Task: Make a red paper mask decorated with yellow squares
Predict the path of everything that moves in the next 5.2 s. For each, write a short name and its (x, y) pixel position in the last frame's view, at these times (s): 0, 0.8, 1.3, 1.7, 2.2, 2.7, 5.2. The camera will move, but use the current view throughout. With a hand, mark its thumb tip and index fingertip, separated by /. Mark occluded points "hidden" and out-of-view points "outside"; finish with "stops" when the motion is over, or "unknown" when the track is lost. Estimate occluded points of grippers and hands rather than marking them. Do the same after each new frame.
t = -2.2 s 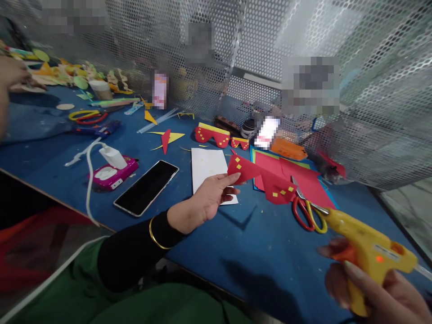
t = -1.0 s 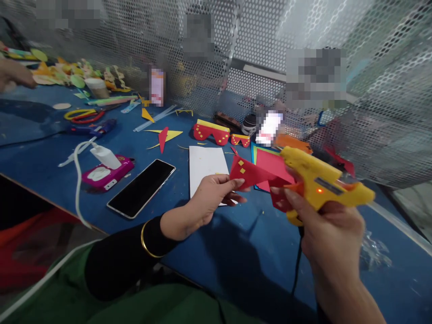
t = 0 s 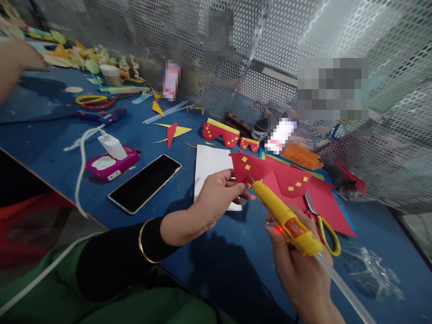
red paper mask with yellow squares: (272, 172) (272, 173) (272, 173) (272, 173) (272, 174) (272, 174) (267, 161)
left hand: (252, 185)/(253, 178) (252, 187)/(255, 177) (251, 186)/(255, 176) (251, 186)/(256, 178) (252, 186)/(256, 178) (253, 186)/(256, 178) (247, 175)/(247, 169)
right hand: (268, 227)/(272, 214) (271, 225)/(276, 207) stops

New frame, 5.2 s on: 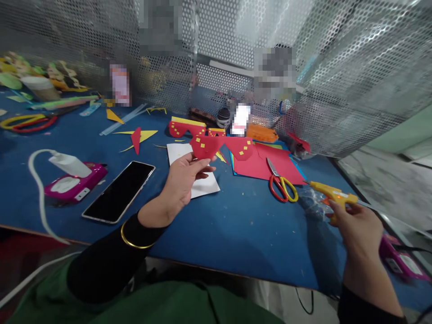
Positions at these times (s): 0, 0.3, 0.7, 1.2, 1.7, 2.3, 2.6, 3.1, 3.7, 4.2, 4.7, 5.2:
red paper mask with yellow squares: (224, 144) (222, 144) (214, 138) (190, 115) (197, 123) (200, 128) (201, 128) (223, 148) (203, 130) (203, 132) (211, 136) (223, 147)
small yellow paper square: hidden hidden hidden hidden hidden hidden (196, 174) (221, 176) (193, 177) (195, 172) (212, 165) (236, 171)
left hand: (212, 159)/(211, 155) (210, 158)/(210, 155) (204, 152)/(204, 148) (180, 137)/(182, 133) (185, 142)/(188, 137) (189, 145)/(192, 141) (190, 145)/(193, 141) (210, 161)/(212, 159) (194, 148)/(196, 144) (195, 147)/(197, 145) (201, 152)/(202, 151) (211, 160)/(212, 159)

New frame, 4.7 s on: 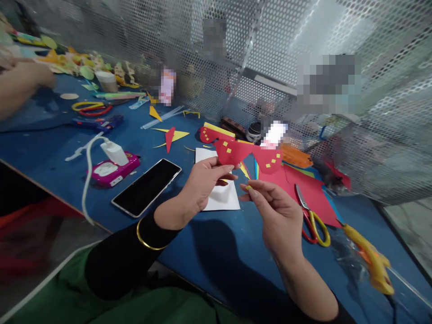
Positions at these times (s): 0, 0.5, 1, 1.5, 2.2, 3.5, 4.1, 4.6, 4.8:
red paper mask with yellow squares: (250, 152) (261, 166) (266, 180) (269, 181) (266, 179) (271, 191) (271, 201) (266, 191) (266, 192)
small yellow paper square: (247, 184) (272, 196) (260, 196) (255, 195) (256, 198) (279, 201) (272, 205) (260, 201) (259, 201)
left hand: (236, 166)/(237, 164) (245, 176)/(245, 176) (249, 187)/(251, 185) (251, 191)/(249, 189) (254, 198)/(253, 192) (257, 207)/(253, 202) (257, 209)/(256, 207) (257, 205)/(257, 204) (256, 204)/(256, 203)
right hand: (250, 189)/(250, 184) (280, 200)/(274, 197) (266, 200)/(266, 196) (259, 200)/(258, 195) (260, 198)/(262, 195) (287, 198)/(283, 204) (274, 199)/(275, 208) (265, 201)/(264, 204) (264, 199)/(263, 205)

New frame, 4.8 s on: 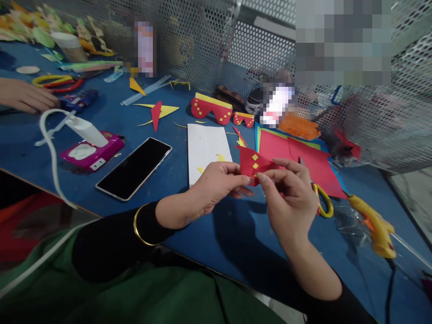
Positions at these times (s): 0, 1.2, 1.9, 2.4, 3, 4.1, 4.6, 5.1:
red paper mask with yellow squares: (265, 165) (268, 175) (267, 179) stops
small yellow paper square: (257, 176) (256, 179) (254, 179) (255, 178) (254, 177) (252, 176) (249, 178) (247, 179)
left hand: (253, 179)/(254, 178) (256, 180)/(254, 181) (257, 181)/(253, 182) (255, 178)/(254, 180) (257, 179)/(255, 180) (258, 170)/(254, 179) (260, 178)/(255, 178) (260, 176)/(252, 177)
right hand: (263, 173)/(262, 179) (270, 172)/(268, 163) (266, 174)/(265, 169) (267, 174)/(265, 170) (267, 173)/(265, 169) (271, 170)/(268, 169) stops

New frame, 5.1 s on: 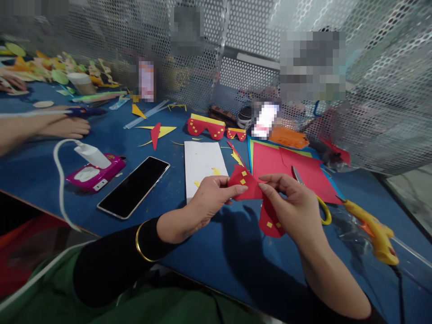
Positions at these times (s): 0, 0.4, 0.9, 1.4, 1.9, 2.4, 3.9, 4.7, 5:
red paper mask with yellow squares: (259, 191) (255, 192) (257, 192) (256, 198) (254, 164) (255, 163) (255, 169) (267, 175) (272, 169)
small yellow paper square: (240, 191) (238, 192) (241, 194) (244, 205) (233, 176) (233, 176) (235, 181) (242, 174) (248, 167)
left hand: (251, 187)/(245, 189) (250, 183)/(243, 186) (242, 176)/(239, 168) (244, 192)/(237, 195) (228, 158)/(223, 168) (228, 157)/(222, 168) (235, 164)/(226, 172) (235, 159)/(229, 147) (241, 164)/(232, 164)
right hand: (260, 181)/(259, 180) (259, 184)/(258, 183) (262, 184)/(260, 181) (259, 190)/(255, 186) (321, 161)/(318, 157) (277, 173)/(281, 167) (289, 165)/(288, 163) (277, 176)/(273, 181) (281, 174)/(277, 178)

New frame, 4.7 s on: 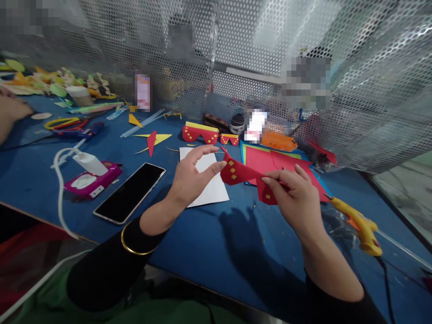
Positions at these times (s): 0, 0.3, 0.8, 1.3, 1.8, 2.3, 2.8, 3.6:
red paper mask with yellow squares: (256, 176) (259, 171) (248, 176) (245, 178) (243, 179) (247, 177) stops
small yellow paper square: (234, 176) (238, 169) (227, 172) hidden hidden hidden (227, 173) (228, 173)
left hand: (225, 163)/(220, 151) (230, 166)/(224, 168) (231, 172)/(230, 174) (231, 171)/(228, 172) (227, 166)/(226, 173) (231, 172)/(228, 175) stops
right hand: (265, 176)/(262, 182) (268, 175)/(266, 179) (257, 178)/(253, 179) (252, 182)/(251, 184) (251, 182)/(250, 185) (255, 181)/(254, 183) stops

